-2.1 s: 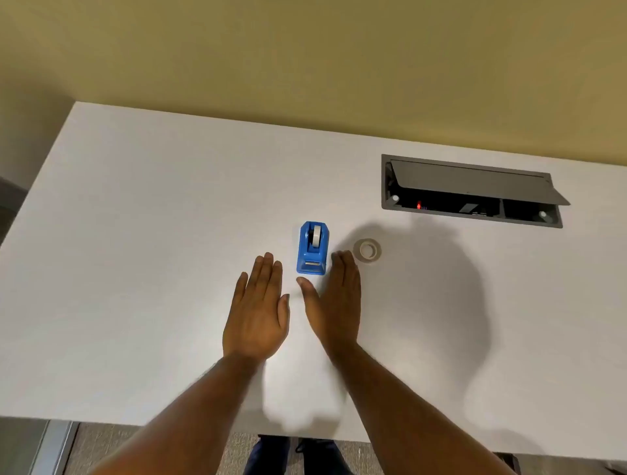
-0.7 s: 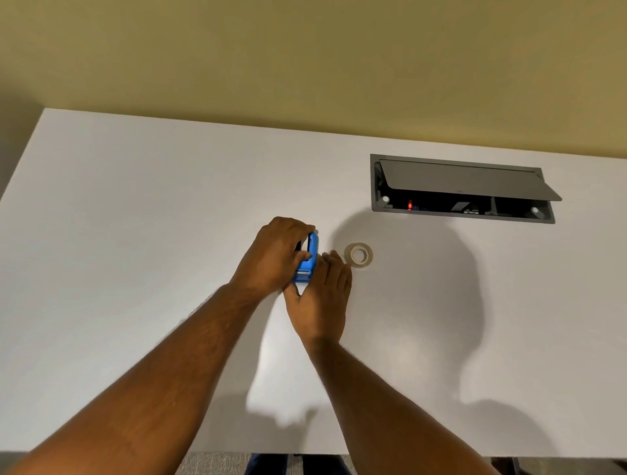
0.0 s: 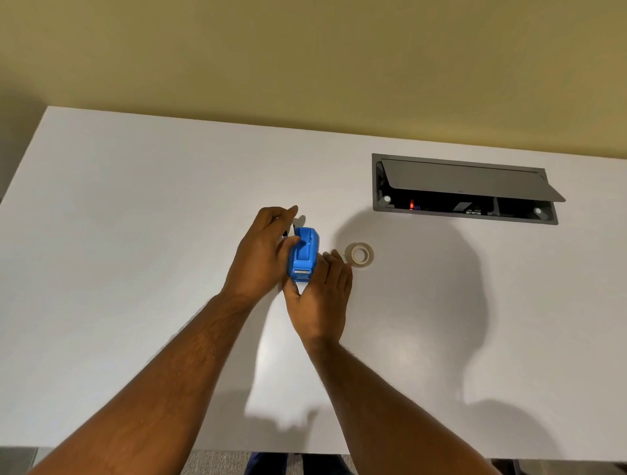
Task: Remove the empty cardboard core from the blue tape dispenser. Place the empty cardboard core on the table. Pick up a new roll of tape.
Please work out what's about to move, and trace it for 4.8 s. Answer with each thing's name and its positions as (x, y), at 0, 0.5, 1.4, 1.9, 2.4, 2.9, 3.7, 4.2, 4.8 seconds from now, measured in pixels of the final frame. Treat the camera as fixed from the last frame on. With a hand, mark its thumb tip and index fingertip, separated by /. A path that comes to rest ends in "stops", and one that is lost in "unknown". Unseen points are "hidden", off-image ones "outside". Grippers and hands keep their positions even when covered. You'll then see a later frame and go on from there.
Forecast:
empty white cardboard tape core: (291, 229) (259, 250) (253, 255) stops
beige roll of tape: (360, 255) (360, 255) (360, 255) (360, 255) (360, 255) (360, 255) (340, 271) (326, 270) (320, 280)
small black dispenser spindle: hidden (253, 251) (251, 254) (250, 252) (247, 248) (256, 262) (274, 256) (316, 270) (314, 273)
left hand: (292, 237)/(292, 208) (269, 258)/(255, 242) (250, 264)/(246, 243) (247, 259)/(249, 254) (249, 251)/(247, 246) (259, 268)/(263, 257) (274, 263)/(277, 247) (314, 273)/(319, 258) (307, 282)/(310, 262)
right hand: (287, 273)/(320, 257) (286, 271)/(321, 257) (283, 279)/(322, 253) (284, 280)/(320, 256) (283, 285)/(321, 257) (346, 284)/(370, 260) (331, 286)/(340, 261) (314, 289)/(320, 248) (309, 299)/(307, 263)

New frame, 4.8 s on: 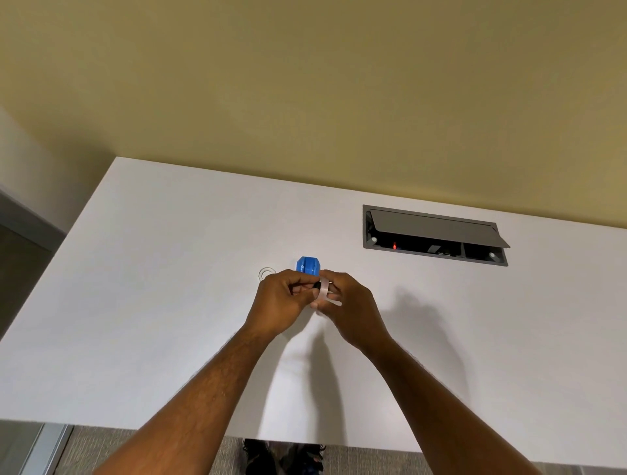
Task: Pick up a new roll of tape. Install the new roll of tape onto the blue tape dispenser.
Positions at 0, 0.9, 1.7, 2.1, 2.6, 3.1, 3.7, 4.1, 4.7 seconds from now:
beige roll of tape: (323, 290) (315, 301) (314, 277) (309, 264) stops
small black dispenser spindle: (318, 287) (318, 301) (310, 277) (306, 265) hidden hidden hidden hidden hidden
left hand: (313, 293)/(316, 278) (309, 307)/(309, 296) (297, 278)/(301, 272) (286, 271)/(290, 261) (297, 270)/(302, 265) (298, 270)/(302, 261) (297, 269)/(301, 261) (305, 259)/(306, 263) (309, 271)/(301, 260)
right hand: (314, 304)/(314, 277) (308, 316)/(308, 287) (313, 284)/(315, 263) (310, 270)/(310, 256) (307, 269)/(307, 261) (307, 266)/(308, 255) (324, 267)/(313, 261) (323, 273)/(313, 260) (312, 263)/(310, 257)

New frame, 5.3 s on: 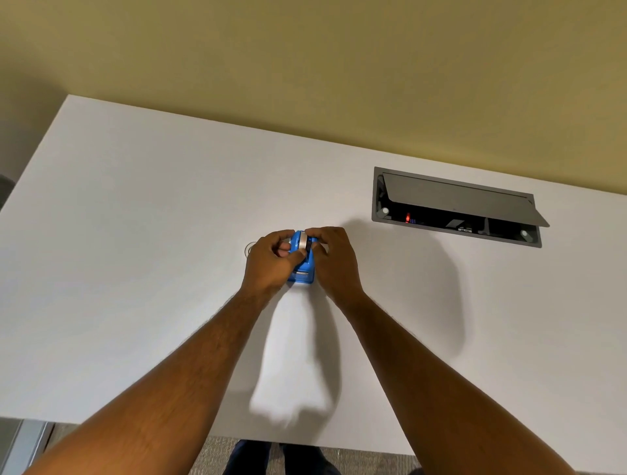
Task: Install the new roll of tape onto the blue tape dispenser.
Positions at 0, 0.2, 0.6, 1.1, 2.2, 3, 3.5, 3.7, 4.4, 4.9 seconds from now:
left hand: (303, 251)/(296, 235) (304, 249)/(296, 233) (305, 250)/(296, 234) (303, 252)/(296, 235) (297, 248)/(299, 230) (301, 251)/(300, 230) (294, 254)/(301, 231) (291, 254)/(302, 232) (303, 239)/(303, 234) (297, 235)/(303, 232)
right hand: (319, 243)/(310, 235) (318, 244)/(312, 229) (312, 249)/(308, 237) (318, 251)/(308, 235) (310, 246)/(311, 250) (304, 254)/(308, 255) (310, 262)/(308, 265) (311, 267)/(307, 270) (306, 253)/(306, 264) (303, 273)/(312, 272)

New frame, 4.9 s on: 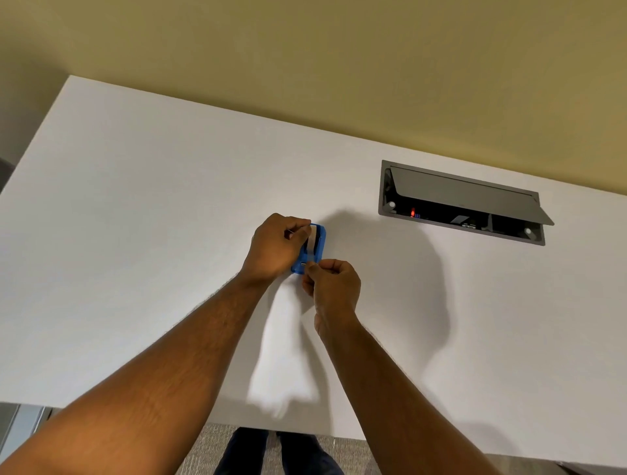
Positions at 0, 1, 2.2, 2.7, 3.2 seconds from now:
left hand: (304, 226)/(311, 223) (309, 233)/(307, 222) (310, 233)/(307, 221) (300, 229)/(309, 222) (286, 242)/(292, 242)
right hand: (310, 264)/(319, 263) (307, 280)/(318, 271) (309, 270)/(318, 275) (312, 274)/(323, 266) (316, 290)/(327, 257)

